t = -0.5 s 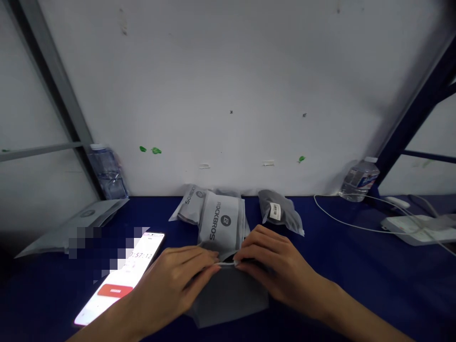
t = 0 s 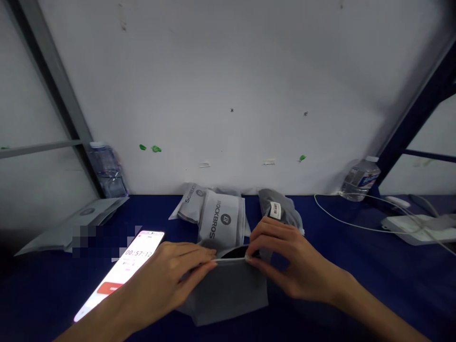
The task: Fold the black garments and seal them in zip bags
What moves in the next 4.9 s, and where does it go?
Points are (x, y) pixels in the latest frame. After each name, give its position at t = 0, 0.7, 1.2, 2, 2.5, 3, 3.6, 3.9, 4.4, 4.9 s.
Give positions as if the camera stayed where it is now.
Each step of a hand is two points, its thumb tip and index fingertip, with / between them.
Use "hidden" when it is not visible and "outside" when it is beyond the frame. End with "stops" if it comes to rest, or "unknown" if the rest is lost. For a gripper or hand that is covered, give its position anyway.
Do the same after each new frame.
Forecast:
frosted zip bag with black garment inside: (228, 288) (222, 284) (218, 297) (219, 286) (220, 285) (220, 285) (221, 286) stops
left hand: (213, 262)/(223, 257) (208, 253)/(215, 252) (216, 270)/(220, 260) (215, 266)/(215, 267) (214, 265)/(214, 268) (215, 265)/(212, 268) (216, 265)/(215, 265) (217, 265)/(217, 263) (217, 264)/(218, 262) (218, 267)/(220, 259)
right hand: (251, 258)/(247, 259) (243, 258)/(244, 250) (242, 261)/(238, 261) (246, 262)/(248, 263) (245, 258)/(241, 258) (244, 259)/(237, 261) (244, 254)/(239, 255) (250, 252)/(246, 256) (263, 248)/(260, 253) (250, 264)/(245, 255)

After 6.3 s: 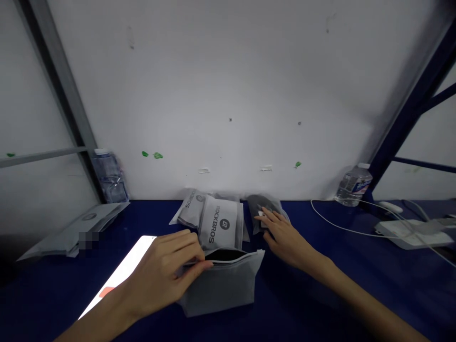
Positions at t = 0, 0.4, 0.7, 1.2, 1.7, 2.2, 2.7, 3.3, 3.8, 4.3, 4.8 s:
frosted zip bag with black garment inside: (222, 284) (222, 283) (224, 284) (231, 258) (225, 196) (230, 212) stops
ROCKBROS printed zip bag: (222, 225) (222, 225) (222, 225) (222, 225) (222, 225) (222, 225) (237, 254) (243, 288) (254, 283) (242, 277) (230, 264)
left hand: (210, 256)/(201, 267) (209, 256)/(202, 267) (211, 257)/(204, 265) (168, 256)/(157, 291) (197, 245)/(174, 277) (203, 253)/(188, 256) (211, 278)/(205, 289) (212, 296)/(209, 290) (211, 266)/(212, 269) (214, 268)/(214, 243) (201, 241)/(198, 249)
right hand: (266, 231)/(255, 218) (259, 241)/(247, 227) (243, 279)/(235, 260) (253, 238)/(255, 243) (255, 212)/(245, 206) (256, 217)/(279, 237) (254, 237)/(279, 253) (250, 262)/(267, 275) (256, 244)/(256, 254) (269, 253)/(249, 249) (264, 237)/(257, 239)

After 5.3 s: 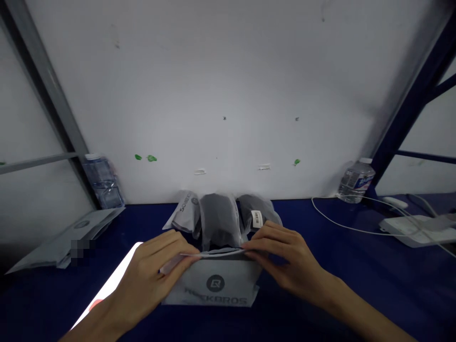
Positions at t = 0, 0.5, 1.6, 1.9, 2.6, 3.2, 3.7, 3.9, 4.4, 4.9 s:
ROCKBROS printed zip bag: (214, 280) (205, 274) (204, 283) (204, 286) (202, 287) (200, 286) (201, 302) (200, 289) (209, 266) (216, 261)
left hand: (194, 254)/(198, 259) (182, 245)/(187, 250) (182, 257)/(196, 261) (185, 259)/(198, 263) (184, 259)/(194, 265) (181, 256)/(191, 261) (190, 273)/(203, 278) (181, 259)/(195, 258) (178, 243)/(184, 242) (179, 239)/(184, 240)
right hand: (250, 253)/(239, 250) (245, 253)/(241, 249) (245, 255)/(237, 258) (244, 262)/(233, 264) (247, 267)/(232, 265) (248, 262)/(239, 264) (249, 280)/(229, 284) (254, 262)/(237, 267) (264, 236)/(254, 241) (268, 230)/(260, 235)

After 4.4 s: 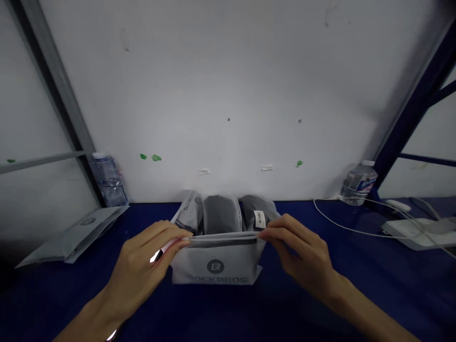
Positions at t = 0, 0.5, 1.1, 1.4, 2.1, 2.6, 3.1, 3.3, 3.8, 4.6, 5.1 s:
ROCKBROS printed zip bag: (217, 260) (223, 256) (222, 253) (218, 257) (224, 261) (223, 275) (223, 278) (227, 275) (232, 262) (220, 293) (184, 311)
folded black garment: hidden hidden hidden hidden hidden (240, 264) (249, 269) (247, 259) (248, 235) (274, 219) (282, 273)
left hand: (187, 239)/(192, 238) (187, 235)/(192, 236) (185, 233)/(189, 237) (184, 228)/(187, 231) (191, 236)/(194, 237) (193, 250)/(205, 251) (197, 252)/(202, 235) (194, 242)/(198, 231) (193, 247)/(196, 250) (177, 262)/(172, 271) (170, 269)/(162, 276)
right hand: (269, 234)/(260, 237) (273, 228)/(266, 233) (274, 222)/(267, 229) (271, 230)/(263, 239) (266, 235)/(262, 242) (260, 267)/(262, 277) (256, 274)/(245, 270) (256, 259)/(253, 259) (264, 233)/(266, 233) (290, 207)/(295, 207) (263, 259)/(264, 258)

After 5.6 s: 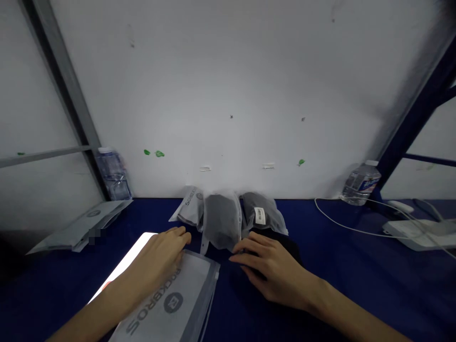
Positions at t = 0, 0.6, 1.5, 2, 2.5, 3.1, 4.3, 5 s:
frosted zip bag with black garment inside: (222, 220) (222, 220) (222, 220) (222, 220) (222, 220) (225, 212) (237, 225) (229, 249)
ROCKBROS printed zip bag: (175, 300) (192, 302) (199, 277) (195, 282) (184, 286) stops
left hand: (179, 249)/(187, 252) (190, 294)/(188, 277) (188, 340)/(197, 251) (179, 340)/(194, 248) unknown
right hand: (246, 266)/(229, 263) (247, 282)/(217, 282) (231, 303)/(219, 283) (233, 287)/(224, 279) (240, 253)/(244, 244) (245, 220)/(250, 230) (270, 210)/(271, 215) (266, 221)/(262, 224)

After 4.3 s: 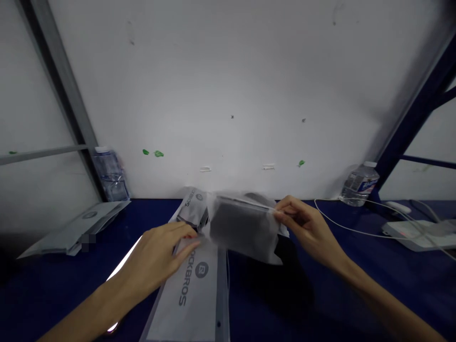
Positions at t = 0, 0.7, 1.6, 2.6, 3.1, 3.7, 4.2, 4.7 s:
frosted zip bag with black garment inside: (242, 228) (236, 252) (238, 256) (240, 262) (239, 266) stops
left hand: (199, 245)/(199, 241) (203, 238)/(199, 243) (203, 245)/(205, 251) (206, 252)/(198, 258) (206, 255)/(201, 261) stops
right hand: (274, 212)/(275, 217) (270, 224)/(266, 226) (265, 231)/(276, 227) (264, 234)/(268, 237) (265, 241)/(260, 243) (259, 245)/(262, 244) (263, 246)/(252, 250) (263, 244)/(251, 254)

